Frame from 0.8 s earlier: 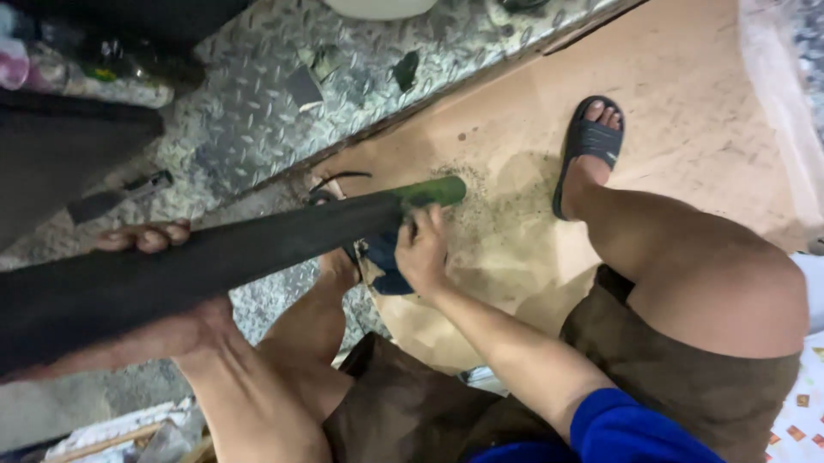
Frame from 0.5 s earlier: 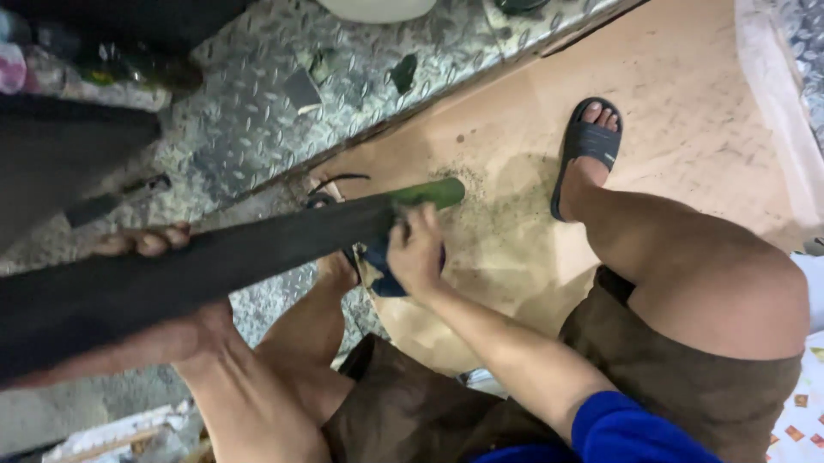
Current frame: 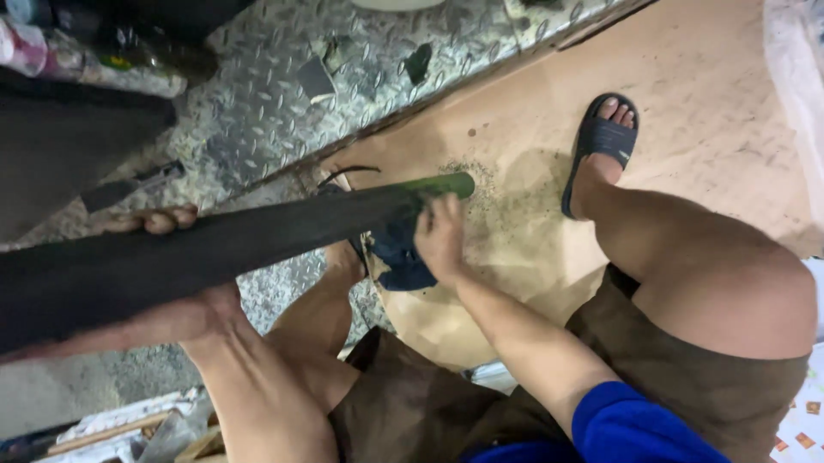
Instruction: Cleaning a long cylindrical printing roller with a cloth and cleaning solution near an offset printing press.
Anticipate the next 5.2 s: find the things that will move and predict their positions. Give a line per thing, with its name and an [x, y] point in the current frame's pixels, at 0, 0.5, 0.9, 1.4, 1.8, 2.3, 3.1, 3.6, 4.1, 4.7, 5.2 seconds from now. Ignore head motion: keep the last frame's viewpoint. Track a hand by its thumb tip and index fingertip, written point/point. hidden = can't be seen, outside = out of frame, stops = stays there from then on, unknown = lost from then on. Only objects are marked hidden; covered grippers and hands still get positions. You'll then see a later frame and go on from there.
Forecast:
small dark scrubbing pad: [426, 205] [405, 206] [473, 184] [427, 208] [421, 205] [425, 203] [408, 203] [426, 206] stops
left hand: [58, 364]/[132, 230] [66, 377]/[130, 236] [47, 373]/[110, 253] [57, 378]/[119, 248] [74, 370]/[134, 236] [57, 364]/[133, 236] [55, 369]/[109, 253] [58, 370]/[117, 245] [56, 378]/[118, 242] [47, 377]/[111, 238] [42, 371]/[116, 232]
right hand: [416, 211]/[412, 189] [410, 219]/[415, 204] [472, 195]/[473, 185] [433, 211]/[425, 206] [424, 215]/[414, 201] [423, 216]/[422, 208] [413, 219]/[407, 212] [422, 218]/[418, 210] [429, 216]/[424, 202] [436, 208]/[438, 199] [418, 218]/[407, 204]

